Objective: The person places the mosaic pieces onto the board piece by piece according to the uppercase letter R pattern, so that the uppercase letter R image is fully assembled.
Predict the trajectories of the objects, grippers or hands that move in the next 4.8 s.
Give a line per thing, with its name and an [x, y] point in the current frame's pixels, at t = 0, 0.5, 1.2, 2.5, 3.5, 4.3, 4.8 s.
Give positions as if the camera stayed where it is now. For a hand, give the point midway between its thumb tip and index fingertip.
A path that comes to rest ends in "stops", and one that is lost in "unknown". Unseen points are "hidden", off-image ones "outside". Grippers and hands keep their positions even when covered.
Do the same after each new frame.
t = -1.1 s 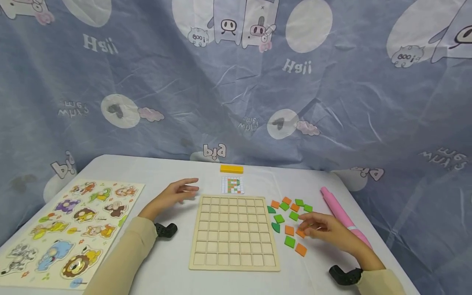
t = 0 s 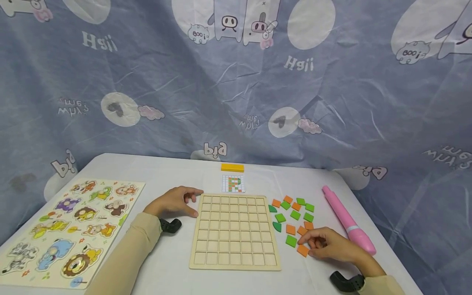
orange square tile: [302, 250] [302, 246] [287, 231] [251, 206] [231, 205] [225, 207] [225, 207]
right hand: [310, 250] [310, 248] [296, 231] [257, 205] [236, 206] [231, 208] [254, 199]

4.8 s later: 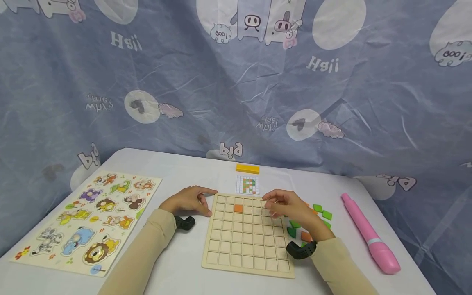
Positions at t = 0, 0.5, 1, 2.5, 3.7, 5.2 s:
light green square tile: [306, 248] [306, 248] [306, 248] [305, 248] [286, 221] [250, 207]
right hand: [270, 203] [306, 208] [316, 226] [313, 250] [295, 222] [256, 208]

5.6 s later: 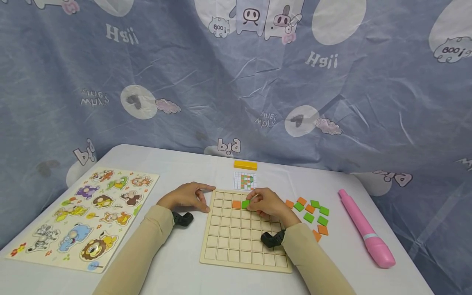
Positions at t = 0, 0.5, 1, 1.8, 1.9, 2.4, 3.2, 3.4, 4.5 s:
right hand: [252, 205] [252, 206] [261, 207] [310, 219] [312, 219] [313, 220] [322, 234] [323, 236] [322, 238]

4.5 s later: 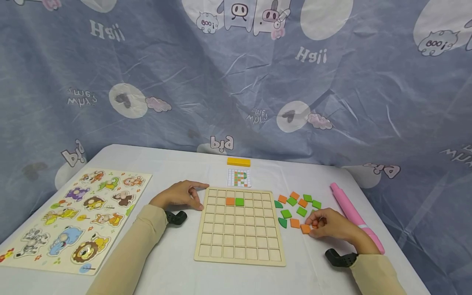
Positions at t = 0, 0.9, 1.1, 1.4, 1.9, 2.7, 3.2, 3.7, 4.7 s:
orange square tile: [305, 229] [293, 212] [287, 209] [280, 206] [265, 202] [250, 202] stops
right hand: [315, 232] [301, 214] [295, 211] [287, 208] [273, 203] [256, 202] [255, 204] [262, 204] [290, 213]

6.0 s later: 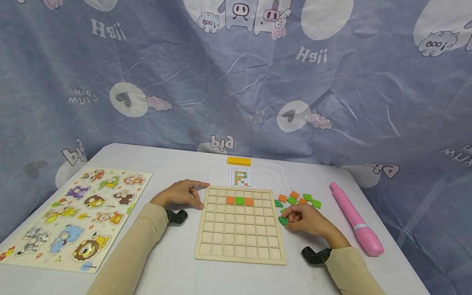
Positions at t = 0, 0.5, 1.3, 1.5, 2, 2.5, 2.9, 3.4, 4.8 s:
dark green quarter-circle tile: [283, 220] [288, 210] [289, 208] [288, 208] [284, 203] [269, 201] [261, 199] [258, 201] [258, 203]
right hand: [290, 224] [293, 213] [295, 210] [295, 210] [290, 205] [274, 199] [268, 198] [263, 200] [274, 200]

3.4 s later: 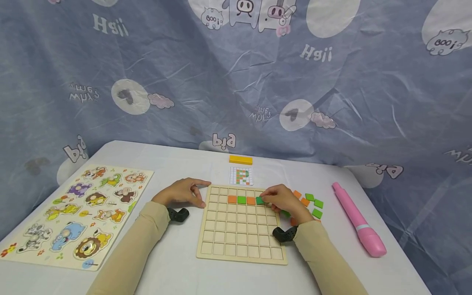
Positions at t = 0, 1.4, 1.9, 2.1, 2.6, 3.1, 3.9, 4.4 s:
light green square tile: [287, 213] [287, 213] [287, 213] [287, 213] [287, 213] [287, 213] [289, 205] [276, 202]
right hand: [266, 199] [276, 199] [299, 208] [301, 209] [299, 210] [296, 213] [297, 208] [283, 205]

